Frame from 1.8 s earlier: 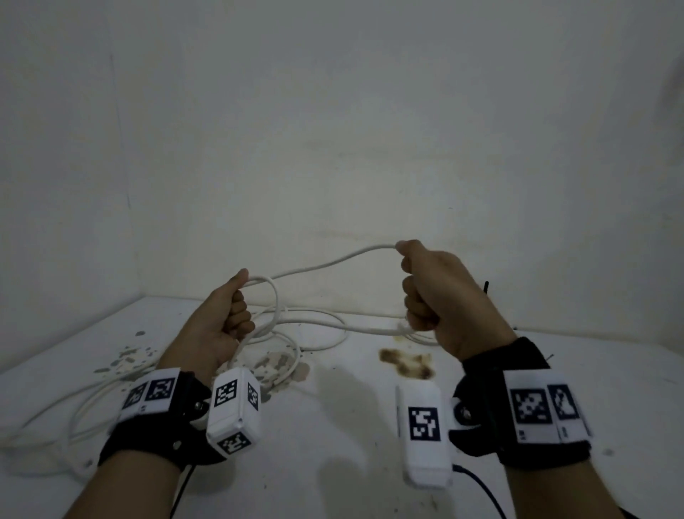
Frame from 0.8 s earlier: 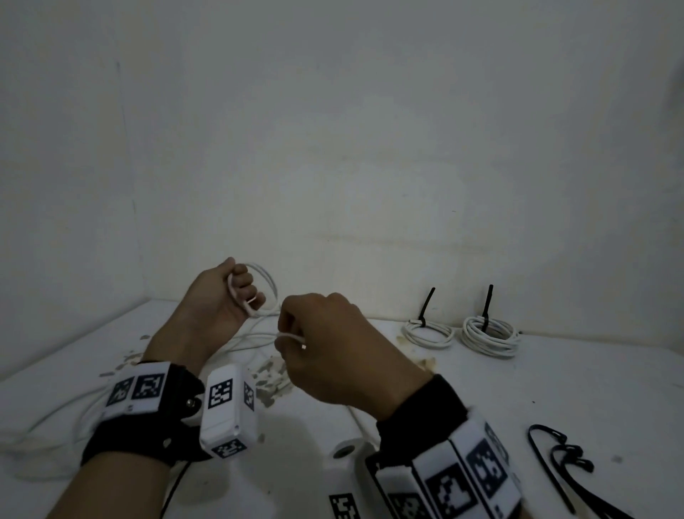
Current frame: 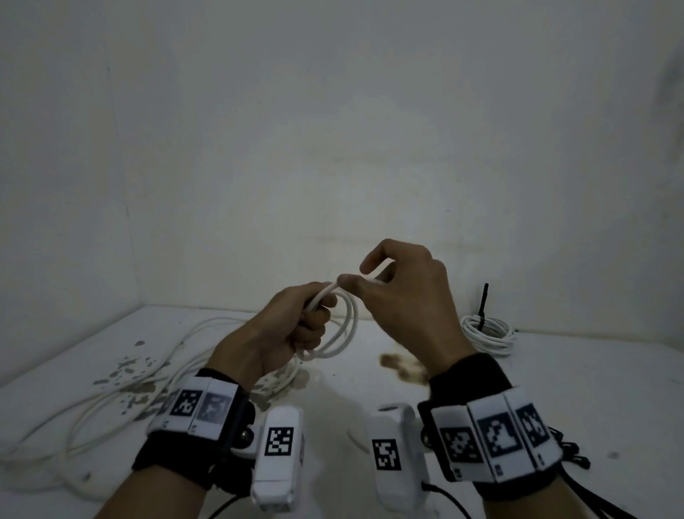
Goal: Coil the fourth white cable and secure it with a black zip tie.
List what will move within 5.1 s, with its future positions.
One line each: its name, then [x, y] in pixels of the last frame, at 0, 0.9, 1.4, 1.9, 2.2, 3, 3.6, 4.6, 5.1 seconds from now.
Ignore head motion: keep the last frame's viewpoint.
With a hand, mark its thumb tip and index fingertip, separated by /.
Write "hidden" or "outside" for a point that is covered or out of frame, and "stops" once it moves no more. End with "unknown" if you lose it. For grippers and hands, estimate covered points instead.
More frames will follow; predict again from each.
white cable: [333, 321] [340, 312] [336, 304] [331, 298] [326, 297] [308, 305] [282, 316] [338, 331] [336, 329]
left hand: [327, 284]/[323, 305] [323, 280]/[317, 310] [310, 274]/[298, 304] [300, 271]/[288, 300] [300, 270]/[287, 296] [279, 263]/[283, 290] [259, 277]/[250, 304] [333, 274]/[317, 305] [331, 274]/[320, 306]
right hand: [341, 275]/[362, 275] [417, 230]/[405, 245] [408, 260]/[399, 270] [406, 255]/[380, 259] [361, 268]/[338, 266] [362, 296]/[403, 316] [422, 263]/[423, 293] [347, 291]/[346, 296] [349, 304]/[348, 299]

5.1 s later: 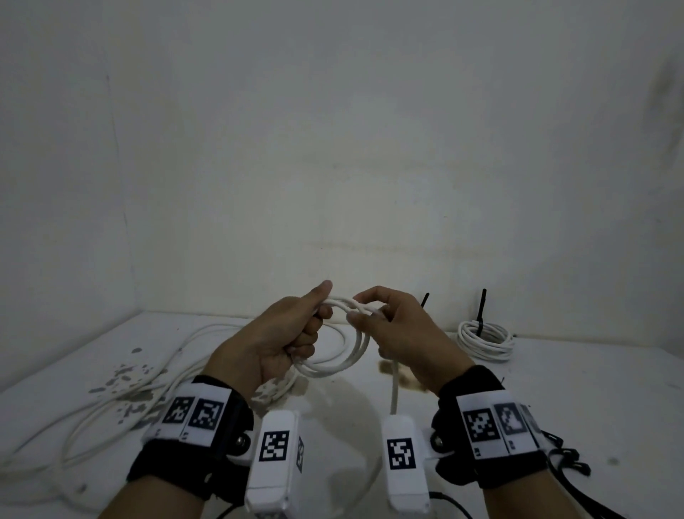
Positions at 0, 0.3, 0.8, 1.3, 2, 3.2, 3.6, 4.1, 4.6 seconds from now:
white cable: [336, 336] [325, 328] [328, 316] [298, 306] [297, 307] [331, 335] [336, 339] [329, 334] [318, 339]
left hand: [330, 280]/[319, 312] [313, 269]/[316, 301] [307, 264]/[318, 289] [263, 270]/[267, 283] [266, 274]/[277, 274] [317, 268]/[328, 313] [339, 270]/[323, 316] [339, 274]/[324, 313] [317, 273]/[314, 322]
right hand: [349, 311]/[348, 305] [341, 341]/[340, 306] [343, 315]/[349, 314] [378, 313]/[354, 321] [355, 305]/[349, 315] [353, 295]/[349, 289] [361, 296]/[345, 320] [343, 339]/[344, 320] [354, 329]/[368, 332]

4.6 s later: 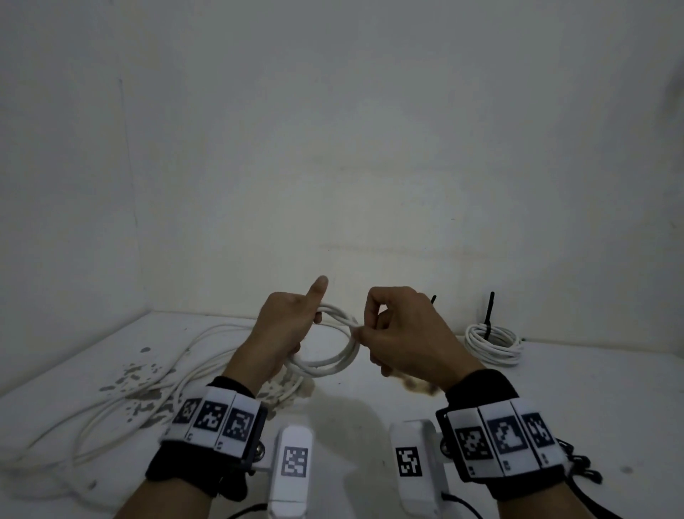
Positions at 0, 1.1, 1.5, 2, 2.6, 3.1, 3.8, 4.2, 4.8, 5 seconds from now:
white cable: [325, 340] [353, 312] [369, 305] [355, 303] [357, 317] [354, 322] [355, 327] [354, 345] [370, 347] [379, 354]
left hand: [325, 275]/[321, 324] [324, 263]/[343, 308] [339, 269]/[357, 299] [322, 261]/[331, 286] [332, 282]/[340, 297] [341, 274]/[316, 306] [339, 281]/[336, 307] [340, 308]/[353, 323] [363, 293]/[337, 320] [367, 302]/[362, 326]
right hand: [361, 331]/[375, 335] [377, 275]/[365, 288] [395, 268]/[384, 277] [373, 276]/[367, 284] [377, 284]/[367, 300] [369, 283]/[360, 309] [371, 285]/[355, 301] [366, 300]/[354, 318] [372, 297]/[363, 314] [382, 304]/[375, 315]

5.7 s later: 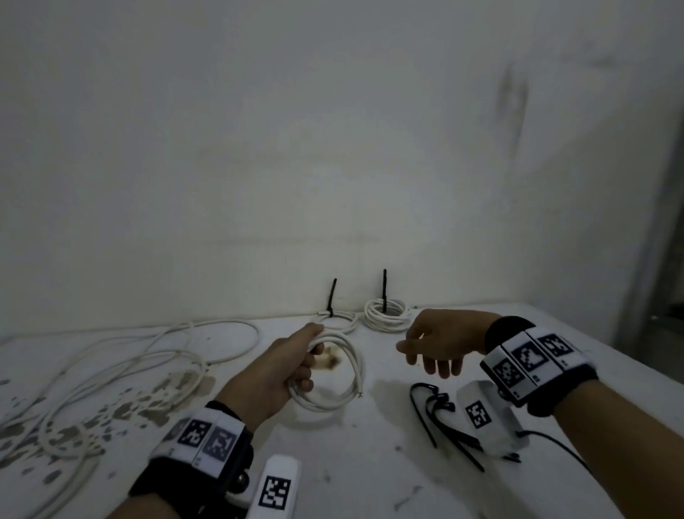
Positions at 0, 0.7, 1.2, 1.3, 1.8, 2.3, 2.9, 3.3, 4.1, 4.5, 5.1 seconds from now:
white cable: [326, 371] [392, 386] [403, 387] [403, 386] [389, 380] [302, 372] [226, 354] [229, 361] [210, 368] [227, 351] [216, 339]
black zip tie: hidden [449, 426] [454, 426] [451, 412] [406, 346] [304, 328] [241, 304] [248, 314] [240, 326] [252, 307] [215, 310]
left hand: [324, 326]/[321, 352] [382, 342]/[389, 366] [392, 344]/[405, 367] [392, 343]/[405, 366] [375, 332]/[387, 357] [301, 324]/[296, 342] [232, 307]/[243, 309] [241, 310]/[253, 308] [233, 321]/[249, 320] [240, 296]/[255, 303] [207, 289]/[221, 298]
right hand: [396, 344]/[416, 367] [440, 418]/[463, 420] [444, 422]/[460, 422] [447, 415]/[463, 417] [408, 352]/[413, 353] [310, 346]/[311, 352] [241, 301]/[245, 299] [257, 294]/[253, 280] [245, 313]/[241, 309] [255, 285]/[259, 297] [226, 302]/[236, 316]

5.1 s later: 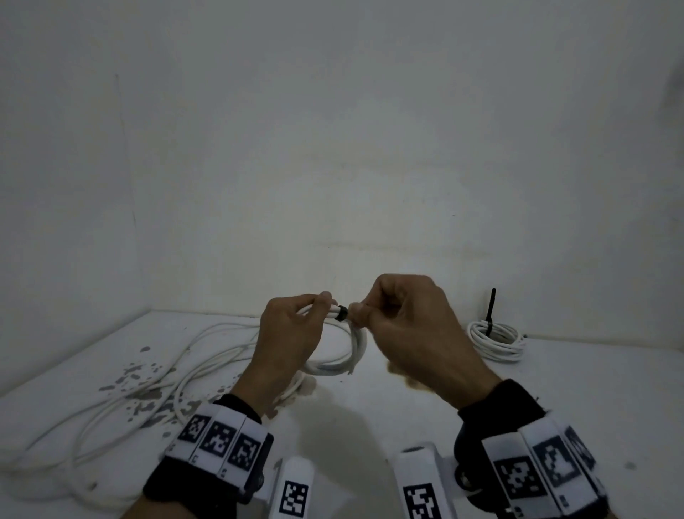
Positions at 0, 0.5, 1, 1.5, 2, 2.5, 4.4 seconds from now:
white cable: [331, 341] [348, 351] [359, 347] [347, 333] [341, 322] [341, 321] [434, 332]
black zip tie: [343, 314] [384, 312] [401, 309] [376, 321] [370, 305] [370, 302] [443, 307]
left hand: [326, 290]/[338, 301] [335, 294]/[347, 307] [357, 291]/[366, 308] [360, 305]/[365, 307] [327, 273]/[355, 294] [325, 275]/[355, 294] [411, 337]/[419, 336]
right hand: [354, 307]/[364, 323] [404, 269]/[410, 288] [421, 266]/[426, 283] [385, 311]/[385, 343] [375, 312]/[374, 314] [375, 306]/[377, 313] [445, 335]/[449, 339]

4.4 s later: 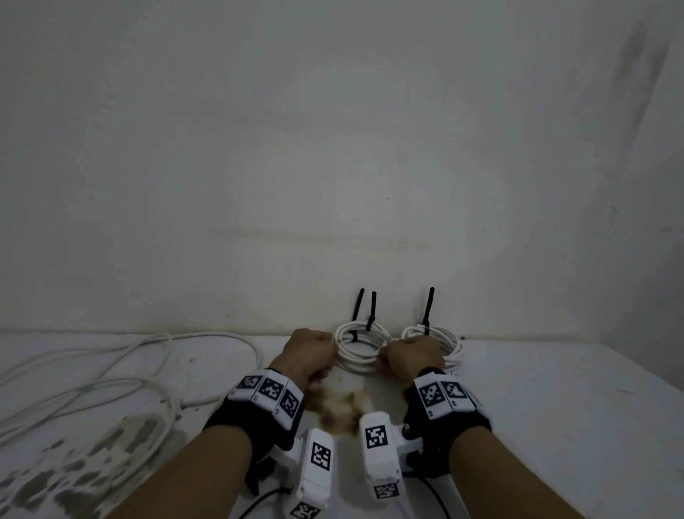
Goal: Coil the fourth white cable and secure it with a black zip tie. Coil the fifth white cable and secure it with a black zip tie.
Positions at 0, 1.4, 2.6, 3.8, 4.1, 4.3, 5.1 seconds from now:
white cable: [362, 345] [359, 368] stops
white cable: [112, 383] outside [64, 153] [118, 188] [191, 231] [164, 310] [247, 305]
left hand: [334, 353]/[344, 351] outside outside outside outside outside [210, 317]/[218, 353]
right hand: [376, 346]/[381, 350] outside outside/[145, 56] [240, 280]/[248, 314] [258, 391]/[266, 411] [248, 412]/[273, 413] [198, 315]/[253, 324]

